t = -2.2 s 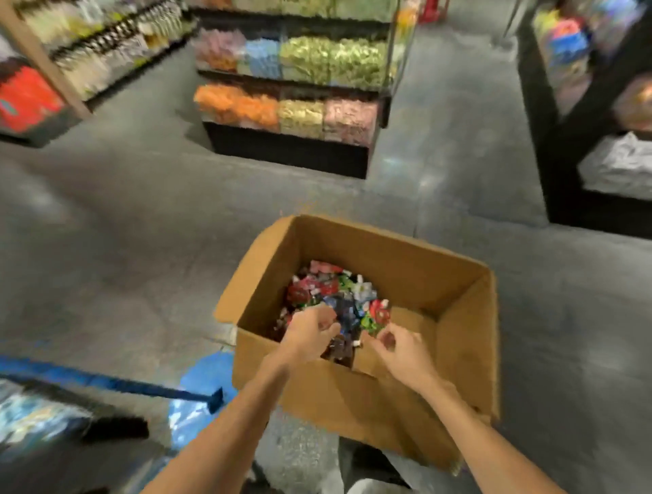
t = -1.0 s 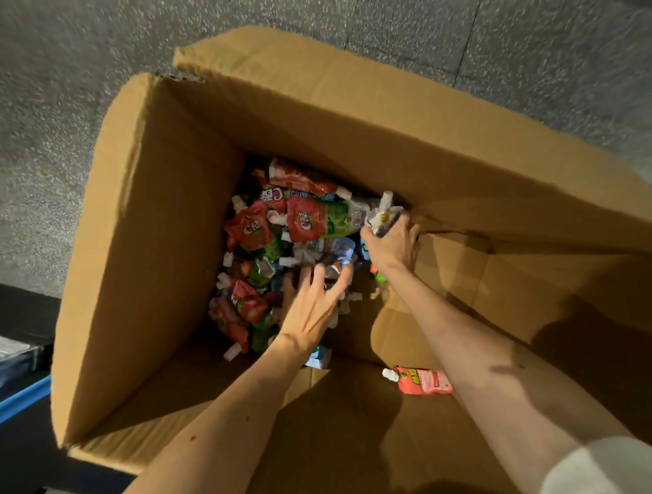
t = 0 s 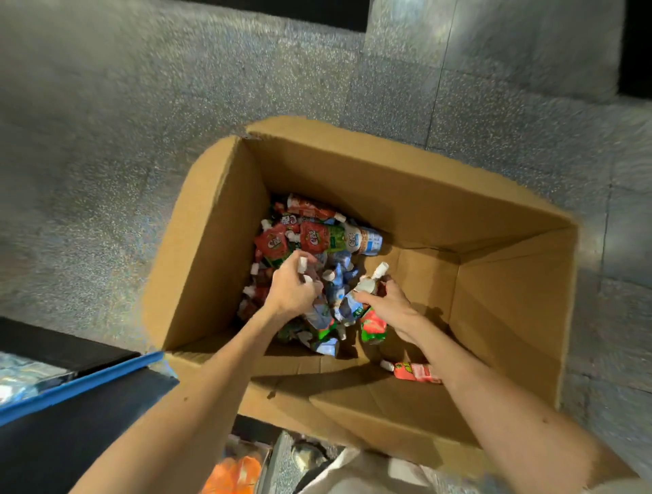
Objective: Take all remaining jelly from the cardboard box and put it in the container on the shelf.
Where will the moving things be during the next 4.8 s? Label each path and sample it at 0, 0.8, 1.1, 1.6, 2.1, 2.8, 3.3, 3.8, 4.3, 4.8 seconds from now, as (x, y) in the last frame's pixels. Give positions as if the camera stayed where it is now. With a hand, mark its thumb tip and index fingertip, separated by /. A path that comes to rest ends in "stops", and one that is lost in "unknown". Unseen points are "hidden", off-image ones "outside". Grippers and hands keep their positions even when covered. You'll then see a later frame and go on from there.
red and green jelly pouch: (373, 326) hidden hidden hidden hidden outside hidden outside hidden hidden
blue and white jelly pouch: (315, 300) hidden hidden outside hidden outside hidden hidden hidden hidden
blue and white jelly pouch: (361, 292) hidden hidden hidden hidden outside outside outside hidden hidden

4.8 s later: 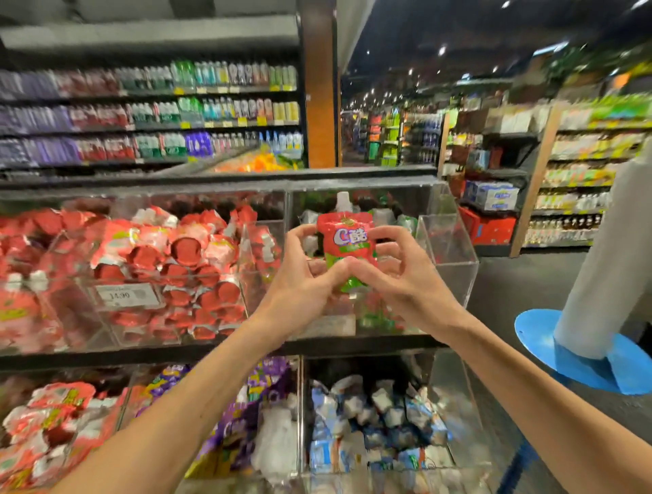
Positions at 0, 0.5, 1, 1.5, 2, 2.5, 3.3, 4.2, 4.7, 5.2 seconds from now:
red and green jelly pouch: (346, 244) (342, 248) (331, 277) stops
left hand: (354, 260)/(327, 230) (326, 243)/(349, 225) (326, 262)/(327, 261) (576, 404)/(580, 412) outside outside outside outside outside outside
right hand: (349, 263)/(363, 236) (365, 242)/(367, 237) (351, 264)/(362, 274) (588, 445)/(584, 458) outside outside outside outside outside outside

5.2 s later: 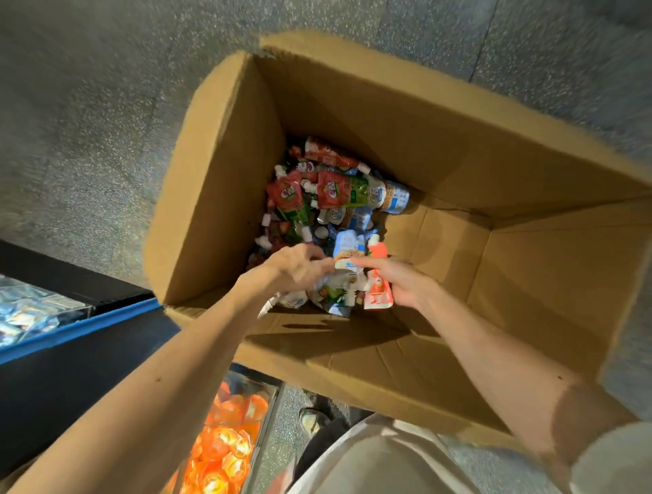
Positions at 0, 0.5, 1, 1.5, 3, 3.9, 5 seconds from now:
red jelly pouch: (378, 279) outside hidden hidden outside outside hidden
blue and white jelly pouch: (288, 296) outside outside outside outside hidden hidden
blue and white jelly pouch: (348, 260) (117, 431) hidden outside outside outside hidden
left hand: (337, 258)/(329, 262) outside unknown
right hand: (347, 265)/(345, 266) outside/(82, 439) unknown

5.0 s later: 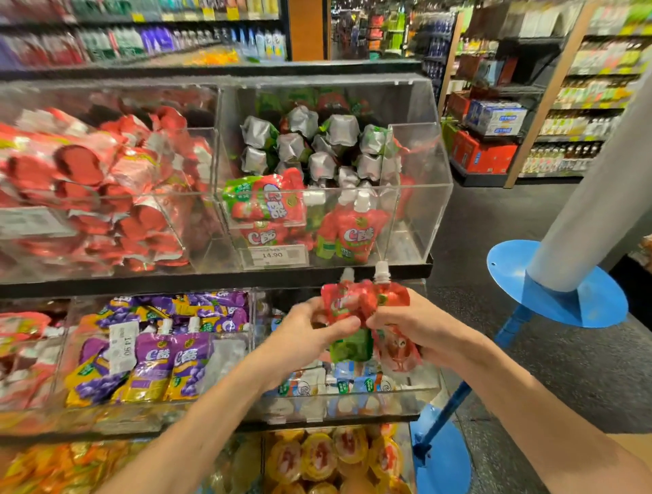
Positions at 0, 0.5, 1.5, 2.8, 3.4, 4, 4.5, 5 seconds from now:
red jelly pouch: (393, 326) (387, 125) (396, 145) outside outside outside hidden hidden
red and green jelly pouch: (348, 319) (312, 95) (334, 190) hidden hidden hidden hidden hidden
left hand: (362, 318)/(352, 304) (303, 130)/(302, 44) (339, 186)/(336, 178) outside outside outside outside outside
right hand: (363, 326)/(347, 310) (351, 104)/(336, 97) (371, 124)/(371, 120) outside outside outside outside outside

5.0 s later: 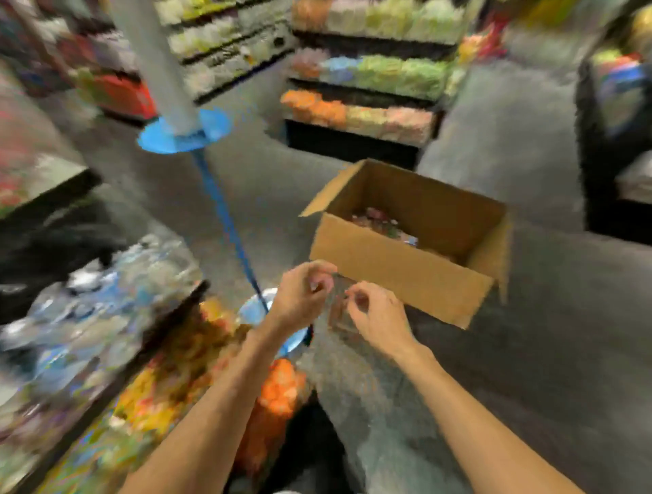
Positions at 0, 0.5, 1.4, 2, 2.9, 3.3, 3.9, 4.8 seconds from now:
red and green jelly pouch: hidden (364, 202) (357, 227) (357, 226) (354, 136) (234, 94) outside outside
red and green jelly pouch: hidden hidden hidden hidden (362, 115) (264, 25) hidden outside
red and green jelly pouch: hidden (388, 204) (376, 223) (381, 223) (386, 139) (289, 95) outside outside
red jelly pouch: hidden (374, 216) (374, 216) (383, 223) (392, 116) (286, 42) outside outside
left hand: (328, 285)/(336, 280) (382, 223)/(384, 223) (371, 231)/(344, 230) (362, 231)/(351, 226) (372, 133)/(355, 128) (274, 54)/(244, 53) unknown
right hand: (349, 304)/(346, 298) (417, 231)/(413, 232) (383, 237)/(382, 222) (387, 231)/(389, 224) (376, 119)/(364, 129) (277, 47)/(249, 57) outside outside

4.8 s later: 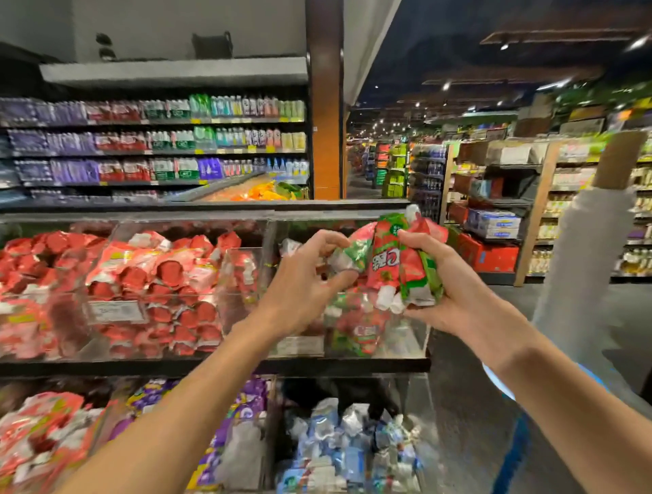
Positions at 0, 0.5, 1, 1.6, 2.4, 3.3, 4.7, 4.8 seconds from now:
red and green jelly pouch: (356, 255) (388, 237) (393, 246) hidden hidden hidden hidden hidden
red and green jelly pouch: (386, 257) (446, 240) (427, 241) (347, 238) (298, 273) (297, 280) stops
red and green jelly pouch: (419, 275) (476, 252) (455, 254) (386, 251) (371, 263) (350, 273) (319, 285) (319, 285)
red jelly pouch: (431, 231) (475, 216) (460, 219) (386, 213) (378, 227) (420, 220) (197, 276) (143, 280)
left hand: (355, 274)/(349, 247) (383, 240)/(392, 222) (385, 242)/(394, 240) (348, 232)/(334, 214) (299, 267)/(286, 257) (354, 264)/(358, 263) (174, 276)/(166, 258) (127, 284)/(109, 273)
right hand: (394, 238)/(374, 244) (458, 219)/(428, 229) (437, 223)/(414, 235) (361, 223)/(346, 234) (346, 247)/(346, 250) (396, 212)/(397, 227) (214, 274)/(217, 243) (145, 294)/(145, 280)

